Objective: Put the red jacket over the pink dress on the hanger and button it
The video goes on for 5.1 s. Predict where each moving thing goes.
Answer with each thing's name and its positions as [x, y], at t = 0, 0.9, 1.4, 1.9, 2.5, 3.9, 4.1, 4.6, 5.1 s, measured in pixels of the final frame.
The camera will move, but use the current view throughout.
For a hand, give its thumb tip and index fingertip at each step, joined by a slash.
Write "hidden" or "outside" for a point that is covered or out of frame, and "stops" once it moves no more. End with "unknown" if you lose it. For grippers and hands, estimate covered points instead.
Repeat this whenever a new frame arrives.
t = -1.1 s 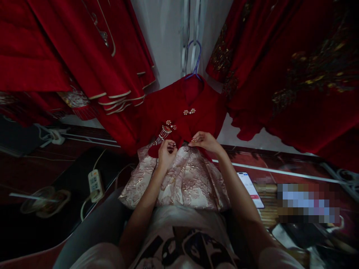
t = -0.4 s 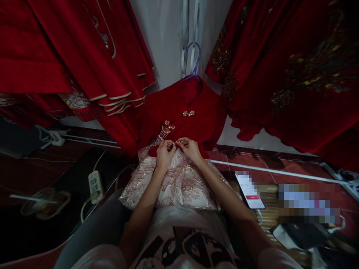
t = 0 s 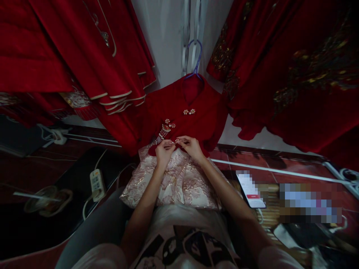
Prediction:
red jacket: [184, 120] [184, 120] [184, 119] [184, 120] [184, 120] [188, 121] [188, 122] [190, 122] [192, 114]
left hand: [174, 145]/[172, 143] [174, 146]/[173, 144] [174, 146]/[172, 142] [176, 145]/[173, 144] [176, 145]/[173, 145] [182, 121]/[182, 122] [191, 115]/[191, 112] [193, 113]/[192, 112] [175, 102]/[174, 89]
right hand: [178, 142]/[176, 139] [177, 142]/[176, 140] [182, 143]/[184, 136] [177, 144]/[178, 141] [177, 144]/[177, 142] [189, 152]/[187, 149] [196, 154]/[193, 151] [196, 144]/[193, 141] [187, 99]/[198, 97]

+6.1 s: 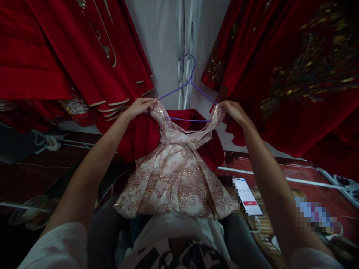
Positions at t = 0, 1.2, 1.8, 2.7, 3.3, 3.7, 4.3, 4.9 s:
red jacket: [182, 120] [182, 120] [182, 120] [182, 120] [182, 120] [182, 120] [149, 139] [156, 130]
left hand: [158, 100]/[157, 103] [192, 133]/[189, 134] [187, 131]/[186, 133] [180, 115]/[180, 119] [140, 108]/[143, 111] [153, 98]/[156, 99] [162, 122]/[159, 121] unknown
right hand: [222, 102]/[216, 107] [220, 105]/[217, 105] [237, 117]/[234, 116] [215, 100]/[212, 100] [217, 99]/[215, 98] [217, 99]/[215, 99] [217, 99]/[215, 101] [215, 99]/[215, 103]

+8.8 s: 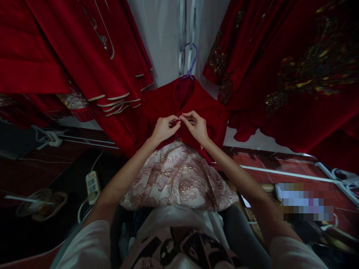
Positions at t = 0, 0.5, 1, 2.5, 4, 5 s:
left hand: [179, 123]/[181, 121] [180, 123]/[181, 123] [181, 121]/[182, 122] [162, 131]/[158, 126] [166, 144]/[162, 139] [172, 146]/[169, 141]
right hand: [182, 118]/[182, 117] [182, 120]/[182, 114] [184, 122]/[183, 113] [167, 131]/[167, 127] [185, 142]/[180, 140] [179, 146]/[179, 143]

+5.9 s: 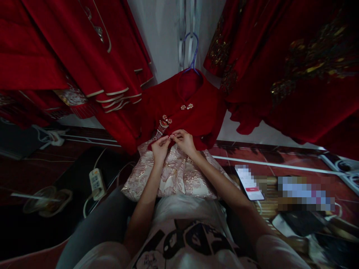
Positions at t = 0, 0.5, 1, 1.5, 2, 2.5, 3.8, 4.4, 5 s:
red jacket: [183, 113] [183, 114] [183, 113] [183, 114] [185, 114] [184, 115] [188, 114] [187, 93] [186, 99]
left hand: [170, 139]/[169, 136] [170, 139]/[165, 136] [173, 140]/[169, 138] [177, 142]/[173, 141] [169, 121]/[170, 120] [167, 116]/[167, 116] [186, 104]/[186, 101] [151, 91]/[151, 85] [143, 98]/[143, 99]
right hand: [172, 136]/[172, 134] [178, 136]/[178, 133] [177, 140]/[175, 135] [177, 140]/[176, 136] [185, 142]/[183, 139] [172, 141]/[173, 139] [182, 110]/[183, 117] [209, 94]/[216, 91] [218, 87]/[220, 97]

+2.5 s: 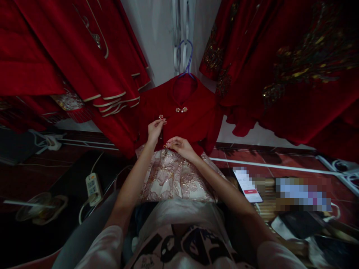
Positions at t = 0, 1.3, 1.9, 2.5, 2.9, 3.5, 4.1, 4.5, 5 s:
red jacket: [179, 118] [182, 118] [181, 97] [181, 103] [182, 113] [145, 135] stops
pink brocade dress: [175, 176] [175, 176] [175, 176] [175, 176] [175, 176] [178, 156] [177, 159] stops
left hand: [164, 119]/[163, 119] [181, 108]/[182, 104] [147, 95]/[147, 90] [140, 102]/[140, 103] [144, 126]/[145, 122] [153, 92]/[155, 92] [144, 111]/[142, 113] [187, 117]/[187, 118] [185, 125]/[185, 127]
right hand: [168, 145]/[169, 142] [177, 114]/[178, 121] [204, 98]/[211, 95] [212, 91]/[215, 101] [210, 103]/[210, 111] [219, 99]/[217, 101] [225, 109]/[225, 112] [209, 113]/[207, 115] [235, 103]/[233, 104]

